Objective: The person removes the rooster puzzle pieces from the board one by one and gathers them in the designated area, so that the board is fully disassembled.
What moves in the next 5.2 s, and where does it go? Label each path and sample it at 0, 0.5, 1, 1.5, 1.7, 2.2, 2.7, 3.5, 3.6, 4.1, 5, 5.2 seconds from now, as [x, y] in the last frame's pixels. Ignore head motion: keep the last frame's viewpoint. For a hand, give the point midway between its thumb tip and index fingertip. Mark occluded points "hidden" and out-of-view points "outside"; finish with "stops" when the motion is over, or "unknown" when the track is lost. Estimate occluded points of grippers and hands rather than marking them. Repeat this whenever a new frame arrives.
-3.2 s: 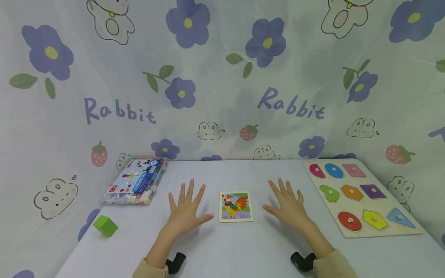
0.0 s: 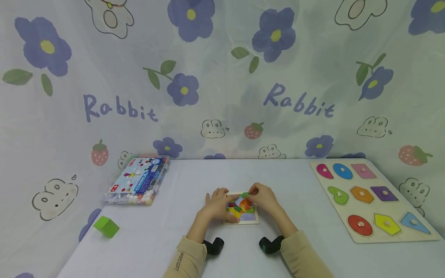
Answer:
green and red corner puzzle piece: [247, 196] [247, 196] [249, 193] [263, 191] [266, 189] [278, 188] [289, 187] [304, 188] [305, 188] [308, 192] stops
right hand: [245, 197] [245, 198] [247, 194] [261, 191] [265, 189] [278, 187] [289, 186] [305, 188] [306, 189] [310, 192] stops

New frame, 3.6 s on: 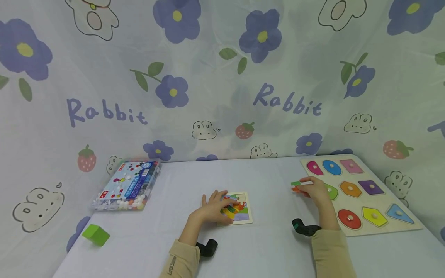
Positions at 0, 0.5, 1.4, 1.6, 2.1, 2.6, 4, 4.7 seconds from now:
right hand: [297, 186] [301, 189] [304, 191] [303, 189] [284, 178] [270, 179] [235, 201] [234, 201]

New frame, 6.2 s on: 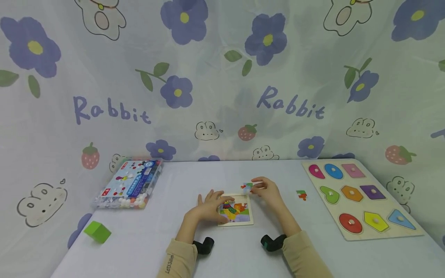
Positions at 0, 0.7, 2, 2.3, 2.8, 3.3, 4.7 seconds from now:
light blue and green edge puzzle piece: [248, 188] [265, 181] [287, 178] [291, 181] [291, 193] stops
right hand: [248, 186] [267, 180] [289, 178] [294, 181] [293, 193] [294, 193] [285, 179]

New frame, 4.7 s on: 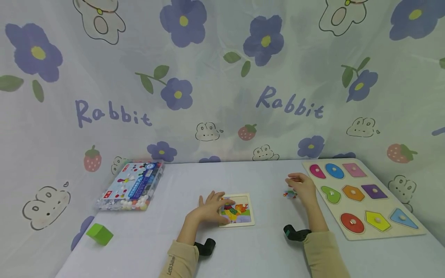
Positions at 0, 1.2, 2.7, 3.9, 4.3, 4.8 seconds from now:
rooster head puzzle piece: [228, 198] [228, 198] [226, 201] [236, 194] [248, 191] [267, 186]
right hand: [286, 179] [252, 188] [225, 208] [234, 194] [247, 191] [267, 185]

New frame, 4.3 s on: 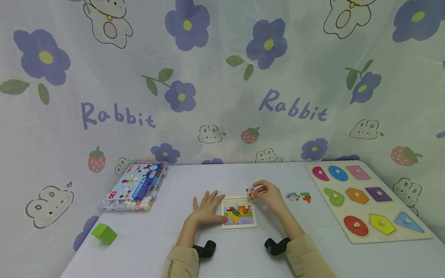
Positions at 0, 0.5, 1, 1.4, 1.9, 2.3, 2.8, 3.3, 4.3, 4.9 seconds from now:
rooster head puzzle piece: [250, 192] [270, 188] [279, 189] [281, 194] [281, 198] stops
right hand: [250, 192] [270, 186] [279, 187] [282, 194] [282, 197] [282, 196] [275, 189] [261, 196] [246, 212] [246, 212]

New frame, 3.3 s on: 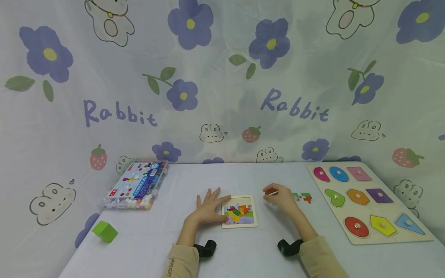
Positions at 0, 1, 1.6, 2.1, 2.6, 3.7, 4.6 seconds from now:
orange rooster tail puzzle piece: [247, 209] [247, 209] [246, 209] [246, 209] [245, 208] [252, 203] [280, 199]
left hand: [225, 210] [230, 218] [229, 218] [229, 218] [234, 224] [235, 225] [230, 217]
right hand: [261, 196] [247, 212] [246, 211] [246, 209] [245, 209] [253, 201] [281, 199]

